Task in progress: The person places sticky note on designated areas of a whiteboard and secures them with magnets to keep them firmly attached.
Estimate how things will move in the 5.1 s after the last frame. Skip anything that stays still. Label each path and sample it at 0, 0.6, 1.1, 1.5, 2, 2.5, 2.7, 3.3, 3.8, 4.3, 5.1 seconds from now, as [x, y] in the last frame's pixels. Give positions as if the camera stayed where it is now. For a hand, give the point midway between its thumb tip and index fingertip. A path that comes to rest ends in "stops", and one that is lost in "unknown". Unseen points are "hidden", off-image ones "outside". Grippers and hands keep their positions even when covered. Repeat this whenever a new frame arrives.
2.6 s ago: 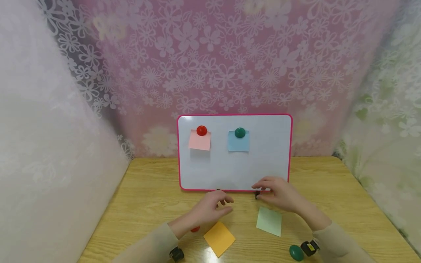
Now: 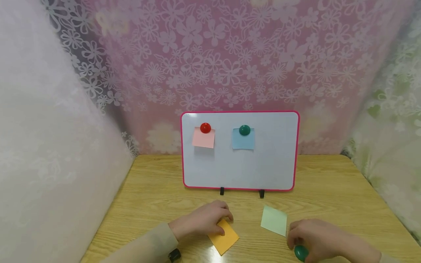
orange sticky note: [223, 238] [223, 238] [223, 238] [223, 238] [223, 238] [223, 238] [223, 238] [224, 235] [225, 227] [223, 222] [218, 215]
round green magnet: [301, 253] [301, 252] [301, 252] [302, 252] [302, 252] [302, 251] [302, 251] [298, 248] [290, 240] [282, 234] [272, 226]
left hand: [233, 227] [231, 229] [231, 229] [231, 229] [230, 228] [230, 224] [230, 225] [230, 220] [229, 214] [225, 210] [220, 203]
right hand: [302, 255] [301, 256] [304, 256] [305, 254] [305, 254] [304, 253] [304, 253] [299, 250] [291, 242] [284, 236] [274, 228]

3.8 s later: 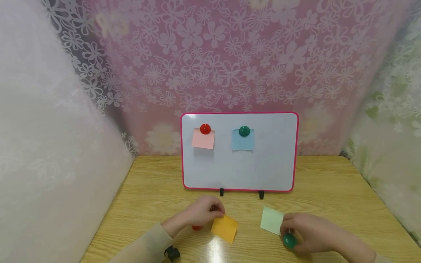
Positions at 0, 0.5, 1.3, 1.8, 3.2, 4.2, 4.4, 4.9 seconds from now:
orange sticky note: [224, 228] [223, 223] [218, 216] [217, 212] [214, 199] [214, 195] stops
round green magnet: [289, 240] [282, 235] [271, 227] [267, 222] [247, 204] [237, 196] [235, 195] [230, 192]
left hand: [228, 215] [225, 210] [220, 203] [218, 201] [214, 189] [214, 184] stops
right hand: [291, 243] [283, 237] [274, 229] [269, 225] [249, 205] [240, 198] [238, 197] [233, 194]

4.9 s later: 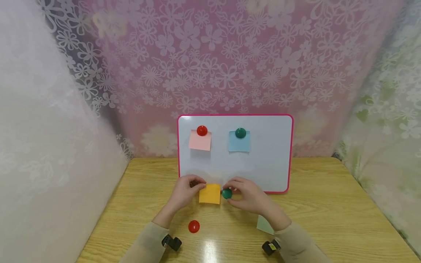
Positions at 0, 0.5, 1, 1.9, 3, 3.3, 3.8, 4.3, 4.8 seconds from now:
orange sticky note: [210, 194] [208, 190] [205, 188] [201, 181] stops
round green magnet: [227, 194] [222, 189] [216, 185] [209, 177] [205, 172] [204, 172] stops
left hand: [210, 184] [208, 182] [206, 179] [202, 172] stops
right hand: [230, 195] [224, 191] [218, 187] [212, 179] [208, 174] [208, 173] stops

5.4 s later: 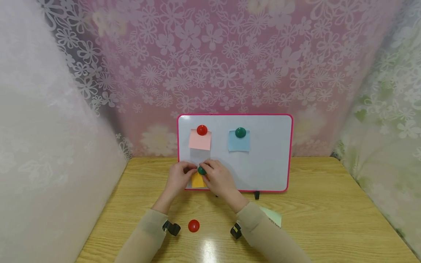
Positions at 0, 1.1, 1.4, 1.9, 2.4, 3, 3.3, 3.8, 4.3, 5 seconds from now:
left hand: [202, 169] [201, 168] [201, 167] [200, 170] [206, 182] [210, 212] [207, 221] [204, 228] stops
right hand: [205, 170] [206, 170] [207, 170] [212, 176] [224, 190] [252, 205] [266, 207] [281, 213] [283, 216] [283, 217]

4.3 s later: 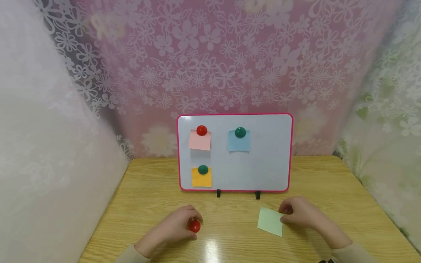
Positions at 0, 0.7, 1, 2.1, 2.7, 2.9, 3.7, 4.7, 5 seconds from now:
right hand: [284, 216] [284, 217] [284, 215] [283, 214] [283, 214] [283, 214] [282, 211] [276, 205] [275, 204]

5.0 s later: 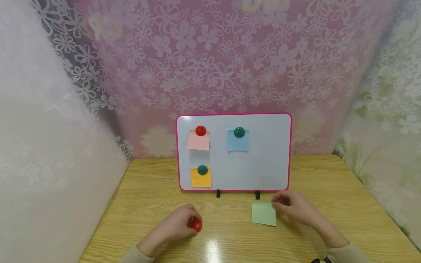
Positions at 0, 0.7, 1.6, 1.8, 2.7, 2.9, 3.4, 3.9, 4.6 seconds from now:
light green sticky note: [264, 213] [259, 210] [253, 207] [251, 206] [248, 201] [247, 200] [246, 197] [244, 194] [242, 189]
round red magnet: [197, 226] [200, 219] [206, 211] [208, 210] [214, 203] [217, 201] [221, 199] [223, 195] [230, 191]
left hand: [204, 228] [208, 221] [214, 212] [215, 211] [221, 203] [223, 202] [228, 200] [230, 196] [237, 192]
right hand: [275, 203] [271, 200] [265, 197] [263, 196] [260, 192] [260, 190] [258, 189] [256, 185] [253, 180]

